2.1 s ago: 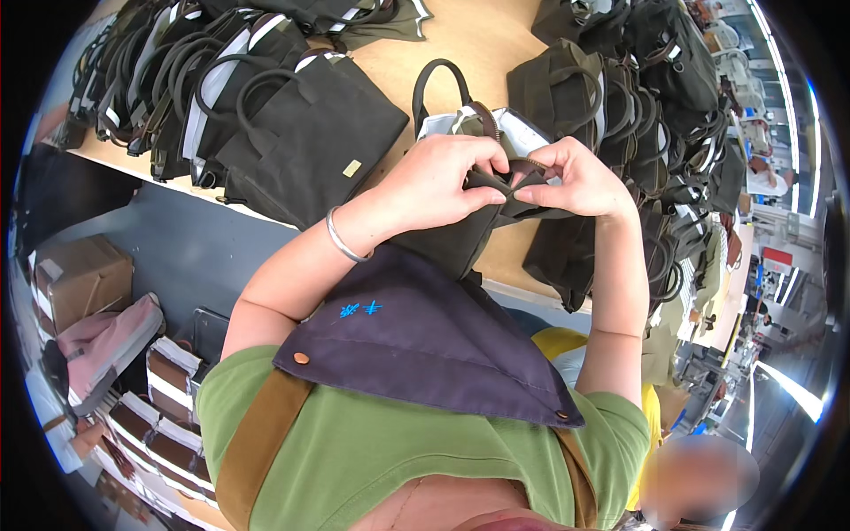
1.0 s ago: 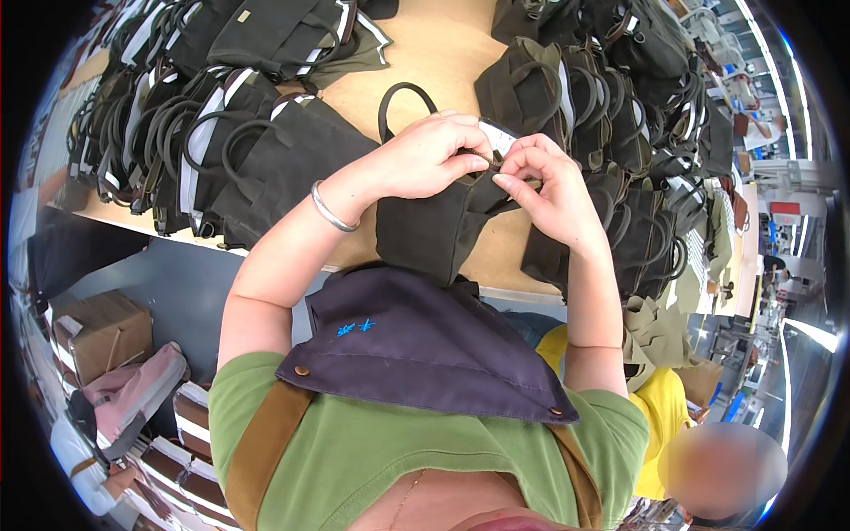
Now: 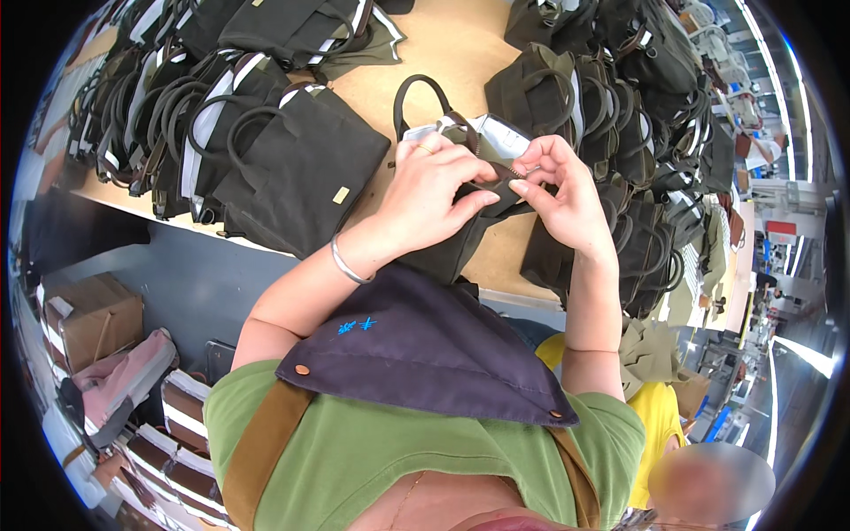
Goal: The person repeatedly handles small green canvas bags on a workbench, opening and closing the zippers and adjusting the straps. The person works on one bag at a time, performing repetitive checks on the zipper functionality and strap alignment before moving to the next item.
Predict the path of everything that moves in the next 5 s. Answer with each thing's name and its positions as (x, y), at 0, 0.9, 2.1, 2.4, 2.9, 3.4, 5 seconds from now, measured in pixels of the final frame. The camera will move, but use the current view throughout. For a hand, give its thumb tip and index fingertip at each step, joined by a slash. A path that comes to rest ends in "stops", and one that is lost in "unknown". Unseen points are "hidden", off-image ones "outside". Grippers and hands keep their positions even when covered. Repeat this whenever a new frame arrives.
dark green canvas bag with white and olive lining: (454, 196) (473, 168) (470, 168) (467, 165) (473, 162) (468, 161) (454, 179)
left hand: (490, 198)/(485, 183) (384, 163)/(402, 160) (419, 214)/(430, 208) (423, 223)/(432, 222) (427, 199)/(433, 200) (406, 177)/(416, 163) (456, 217)/(459, 209)
right hand: (513, 183)/(525, 159) (525, 209)/(532, 189) (474, 202)/(473, 199) (473, 200)/(477, 195) (459, 229)/(471, 214) (459, 217)/(476, 213) (472, 229)/(470, 219)

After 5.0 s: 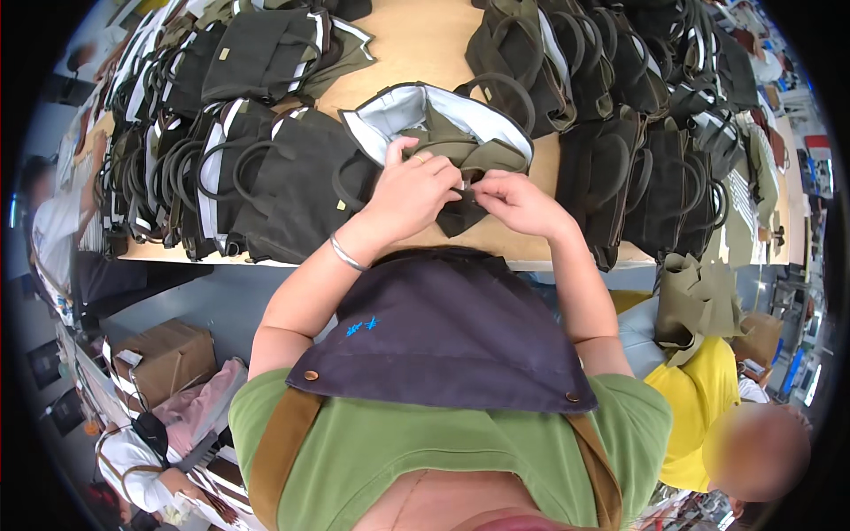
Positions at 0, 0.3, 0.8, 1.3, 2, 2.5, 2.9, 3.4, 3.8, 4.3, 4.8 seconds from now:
dark green canvas bag with white and olive lining: (441, 157) (464, 167) (459, 168) (458, 164) (453, 165) (452, 165) (451, 168) (451, 167) (456, 160) (439, 170) (439, 173)
left hand: (453, 194)/(452, 185) (444, 180)/(441, 164) (438, 183)/(433, 166) (438, 181)/(429, 162) (434, 177)/(422, 165) (444, 169)/(428, 165) (450, 167)/(428, 164) (447, 163)/(441, 156) (438, 171)/(438, 161) (395, 148)/(395, 131) (436, 181)/(435, 171)
right hand: (475, 202)/(471, 192) (474, 188)/(468, 179) (472, 189)/(464, 186) (473, 189)/(462, 188) (472, 177)/(476, 154) (472, 163)/(469, 164) (472, 164)/(468, 163) (468, 168)/(470, 159) (450, 188)/(463, 181) (476, 201)/(475, 164) (486, 165)/(476, 162)

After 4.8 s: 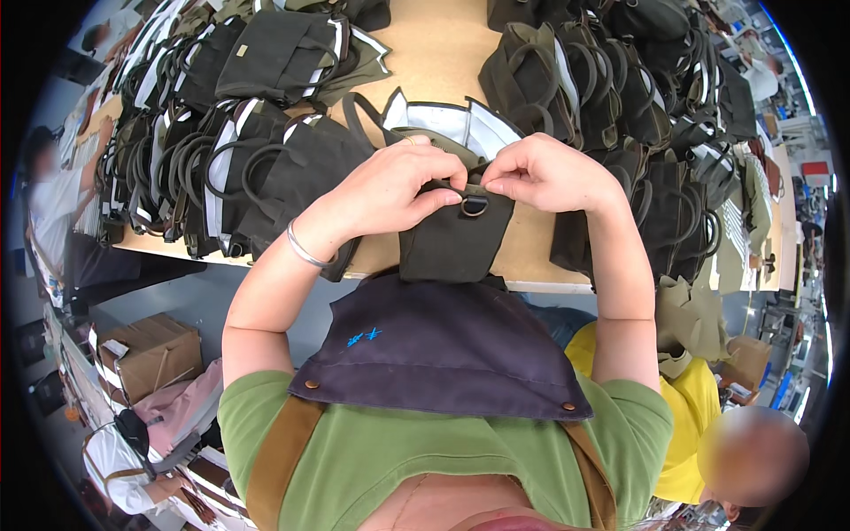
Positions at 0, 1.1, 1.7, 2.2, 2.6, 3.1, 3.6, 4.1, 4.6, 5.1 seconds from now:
dark green canvas bag with white and olive lining: (454, 192) (444, 195) (463, 159) (463, 174) (463, 152) (476, 155) (457, 170) (467, 168) (466, 164) (460, 164)
dark green canvas bag with gold label: (308, 189) (308, 189) (308, 189) (308, 189) (308, 189) (308, 189) (349, 222) (291, 202) (295, 193) (295, 193)
left hand: (452, 201)/(451, 190) (438, 191)/(439, 187) (452, 242)/(457, 234) (456, 229)/(468, 187) (400, 142)/(412, 129) (387, 176)/(394, 168) (351, 182)/(321, 170) (261, 161)/(240, 154) (437, 173)/(450, 161) (454, 179)/(442, 176)
right hand: (499, 189)/(490, 185) (484, 193)/(476, 188) (480, 239)/(477, 233) (486, 186)/(478, 171) (550, 138)/(543, 156) (568, 121)/(553, 119) (539, 140)/(533, 146) (543, 163)/(536, 164) (448, 160)/(447, 154) (504, 165)/(501, 151)

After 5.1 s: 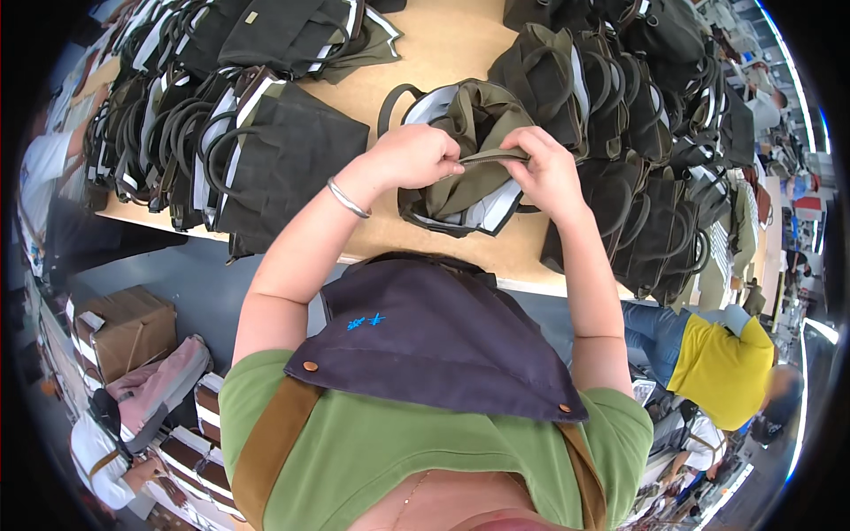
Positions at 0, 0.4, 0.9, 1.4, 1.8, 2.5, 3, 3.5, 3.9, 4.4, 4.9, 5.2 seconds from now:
dark green canvas bag with white and olive lining: (465, 157) (463, 158) (466, 158) (455, 161) (444, 193) (447, 196) stops
left hand: (456, 171)/(445, 166) (458, 171)/(449, 170) (448, 185)/(448, 173) (459, 207)/(463, 198) (464, 203)/(462, 189) (479, 206)/(469, 194) (483, 202)/(473, 192) stops
right hand: (510, 162)/(508, 148) (496, 180)/(485, 167) (474, 195)/(477, 187) (470, 164)/(475, 171) (478, 160)/(482, 171) (516, 182)/(496, 184) (527, 187)/(501, 187) (525, 191)/(500, 190) (525, 190)/(501, 191) (525, 194)/(499, 194) (521, 193)/(500, 190) (512, 204)/(502, 194)

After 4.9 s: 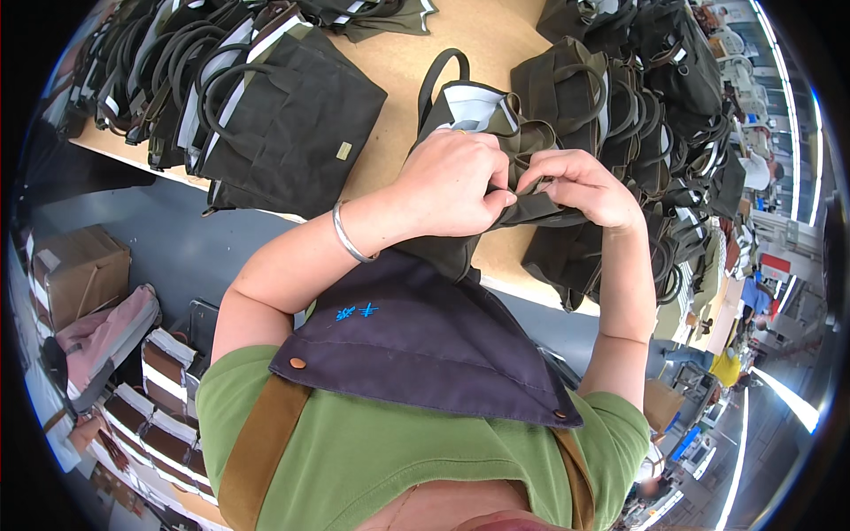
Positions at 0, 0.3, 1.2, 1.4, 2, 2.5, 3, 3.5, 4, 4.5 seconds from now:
dark green canvas bag with white and olive lining: (470, 183) (472, 183) (466, 180) (460, 177) (468, 170) (466, 170) (464, 169) stops
left hand: (503, 199)/(487, 191) (503, 199)/(490, 191) (495, 208)/(494, 188) (492, 194)/(492, 179) (508, 193)/(503, 171) (506, 173)/(491, 169) (505, 176)/(491, 169) (506, 193)/(499, 179) (505, 188)/(491, 180) (462, 145)/(474, 138)
right hand: (540, 200)/(523, 193) (530, 209)/(522, 196) (524, 206)/(515, 193) (517, 196)/(512, 182) (527, 164)/(522, 164) (525, 170)/(519, 165) (522, 170)/(521, 167) (533, 169)/(533, 163) (525, 164)/(528, 162) (508, 180)/(511, 168)

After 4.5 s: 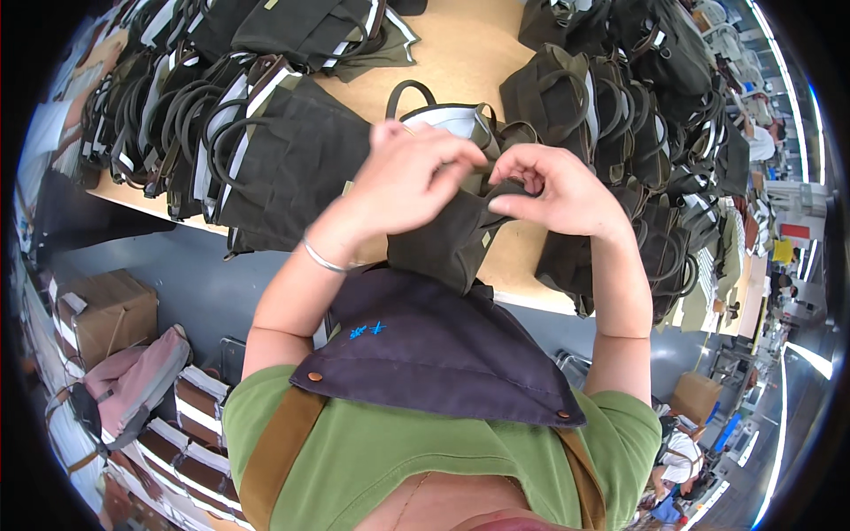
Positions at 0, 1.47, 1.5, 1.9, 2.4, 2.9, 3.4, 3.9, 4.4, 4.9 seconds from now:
dark green canvas bag with white and olive lining: (449, 196) (461, 176) (460, 177) (458, 177) (460, 178) (454, 193) (453, 192) (439, 188) (444, 189) (476, 202)
left hand: (450, 173)/(461, 164) (439, 198)/(447, 183) (434, 198)/(444, 182) (427, 193)/(434, 178) (435, 195)/(434, 187) (416, 248)/(412, 235) (453, 278)/(455, 258) (429, 246)/(434, 241) (425, 248)/(429, 246) (459, 193)/(461, 185)
right hand: (498, 200)/(500, 188) (472, 208)/(468, 201) (472, 209)/(469, 202) (461, 195)/(459, 200) (459, 191)/(461, 206) (488, 164)/(491, 174) (477, 239)/(477, 226) (480, 206)/(475, 203) (469, 237)/(469, 228) (493, 186)/(496, 178)

